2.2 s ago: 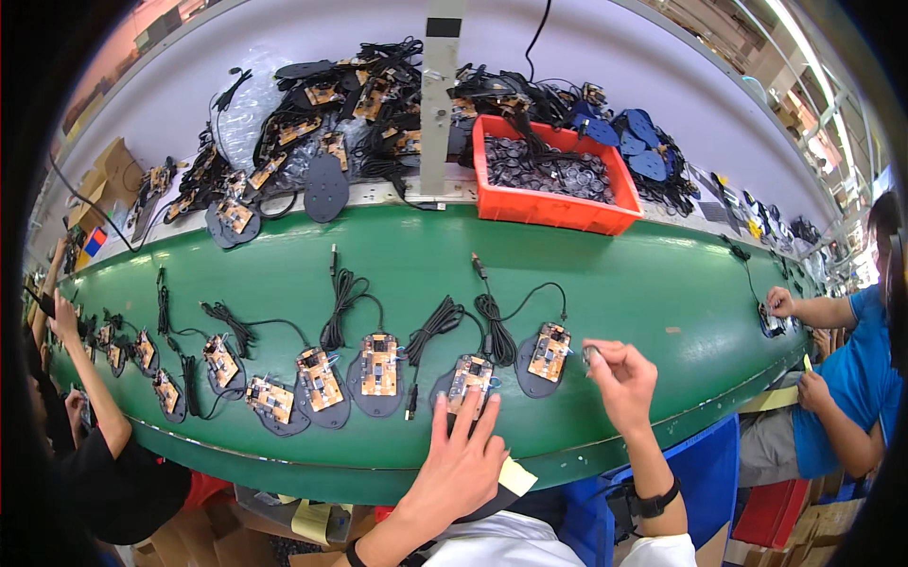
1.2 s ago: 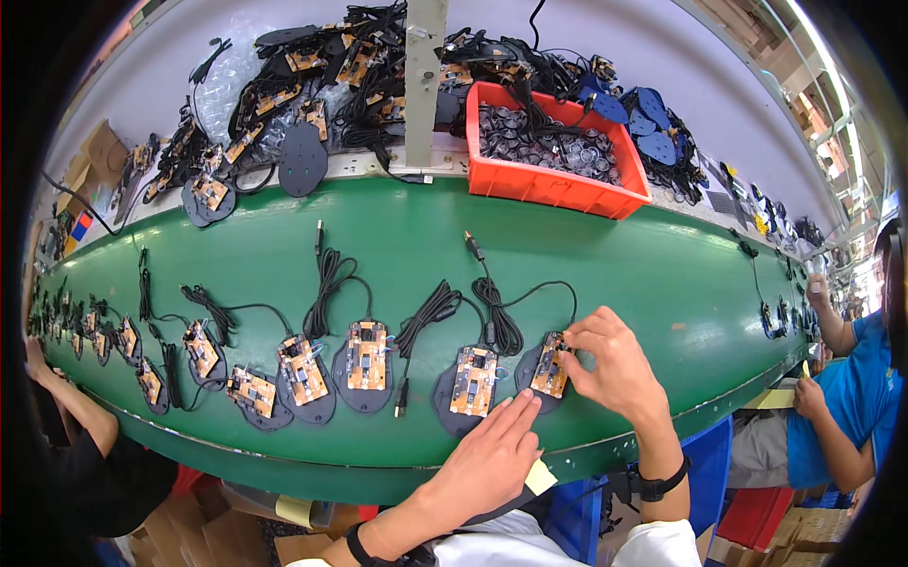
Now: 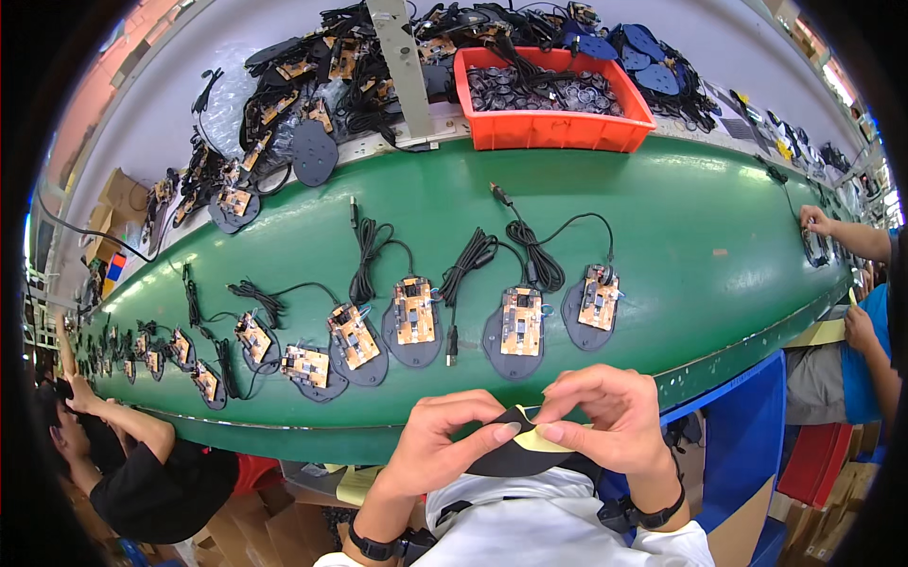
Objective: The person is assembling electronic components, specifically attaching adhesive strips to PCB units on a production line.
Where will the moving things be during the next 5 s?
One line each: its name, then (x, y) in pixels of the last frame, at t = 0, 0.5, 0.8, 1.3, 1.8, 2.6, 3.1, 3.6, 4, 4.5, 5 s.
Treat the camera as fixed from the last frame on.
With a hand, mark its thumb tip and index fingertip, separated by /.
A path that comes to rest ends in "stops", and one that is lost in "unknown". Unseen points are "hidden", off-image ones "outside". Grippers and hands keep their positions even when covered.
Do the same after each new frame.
black adhesive sheet with yellow backing: (519, 448) (521, 443) (512, 436) (506, 423) (496, 421) (483, 426) (474, 430) (457, 435) (444, 438) (528, 417) (538, 434)
left hand: (509, 432)/(511, 423) (508, 430)/(509, 421) (505, 428)/(501, 416) (491, 420)/(481, 410) (486, 422)/(480, 407) (476, 425)/(474, 412) (467, 430)/(465, 417) (445, 424)/(453, 410) (431, 395)/(433, 417) (511, 413)/(514, 387) (517, 438)/(529, 404)
right hand: (544, 430)/(544, 388) (535, 420)/(545, 394) (522, 422)/(523, 408) (506, 420)/(517, 399) (498, 424)/(508, 401) (484, 431)/(492, 408) (473, 435)/(480, 414) (467, 438)/(460, 440) (450, 477)/(452, 477) (570, 408)/(598, 401) (541, 456)/(584, 451)

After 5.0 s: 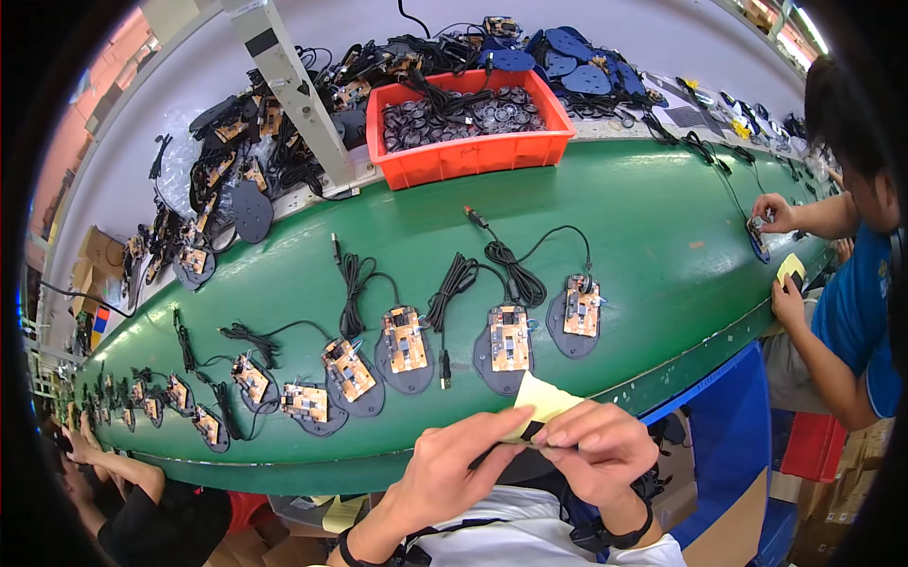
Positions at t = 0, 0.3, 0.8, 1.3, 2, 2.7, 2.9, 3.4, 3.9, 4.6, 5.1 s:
black adhesive sheet with yellow backing: (533, 431) (536, 442) (592, 415) (579, 416) (578, 413) (581, 412) (586, 405) (452, 476) (457, 484) (398, 441) (338, 438)
wired mouse base with circuit board: (577, 313) (577, 313) (577, 313) (577, 313) (577, 313) (577, 313) (584, 309) (618, 343) (725, 534) hidden hidden
wired mouse base with circuit board: (506, 344) (506, 344) (506, 344) (506, 344) (506, 344) (506, 344) (506, 344) (506, 344) (506, 344) (506, 344) (416, 365)
wired mouse base with circuit board: (404, 346) (404, 346) (404, 346) (404, 346) (404, 346) (404, 346) (404, 346) (404, 346) (404, 346) (404, 346) (388, 354)
small black adhesive strip: hidden (619, 407) (592, 315) (584, 319) (587, 316) hidden hidden hidden hidden hidden hidden
left hand: (514, 439)/(520, 405) (517, 439)/(525, 423) (582, 412)/(596, 396) (567, 396)/(578, 386) (567, 386)/(576, 379) (570, 385)/(578, 378) (570, 393)/(581, 382) (423, 487)/(421, 477) (430, 484)/(430, 472) (392, 430)/(388, 418) (328, 424)/(321, 420)
right hand: (540, 450)/(579, 436) (625, 418)/(667, 404) (595, 323)/(605, 299) (589, 324)/(598, 305) (596, 313)/(605, 298) (598, 316)/(605, 298) (602, 317)/(609, 290) (618, 300)/(631, 269) (756, 517)/(765, 505) (659, 437)/(669, 429) (442, 380)/(434, 315)

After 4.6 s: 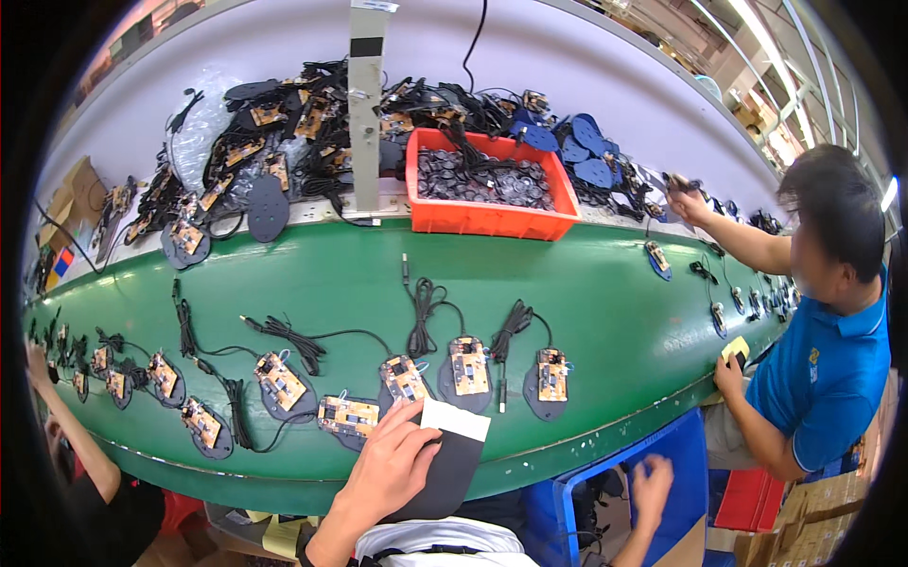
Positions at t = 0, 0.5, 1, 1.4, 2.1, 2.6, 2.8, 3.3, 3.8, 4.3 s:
black adhesive sheet with yellow backing: (444, 459) (375, 456) (285, 450) (288, 451) (470, 465) (473, 480) (476, 484) stops
wired mouse base with circuit board: (549, 381) (494, 382) (421, 379) (455, 409) stops
wired mouse base with circuit board: (467, 371) (462, 372) (350, 393) (337, 387) stops
small translucent scroll wheel: hidden hidden hidden hidden hidden (480, 344) (505, 336) (504, 354) (437, 368) (487, 364)
left hand: (435, 449)/(439, 436) (361, 442)/(359, 436) (272, 417)/(269, 412) (276, 435)/(270, 429) (466, 450)/(466, 443) (472, 467)/(478, 458) (475, 469)/(480, 462) (479, 469)/(481, 461) (478, 473)/(486, 465) (472, 476)/(480, 468)
right hand: (635, 471)/(642, 464) (479, 406)/(479, 348) (391, 418)/(368, 362) (451, 222)/(445, 192) (478, 182)/(483, 172) (485, 348)/(482, 333) (493, 357)/(488, 334) (505, 365)/(489, 347) (446, 379)/(440, 356) (494, 376)/(480, 349)

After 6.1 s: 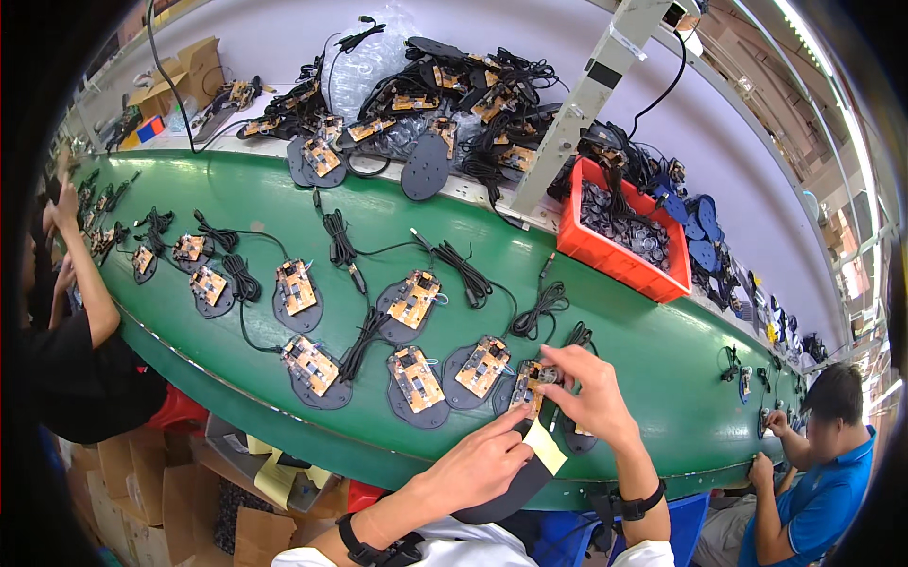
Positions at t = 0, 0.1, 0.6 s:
right hand: (542, 385)/(543, 363) (540, 385)/(539, 365) (538, 388)/(544, 342)

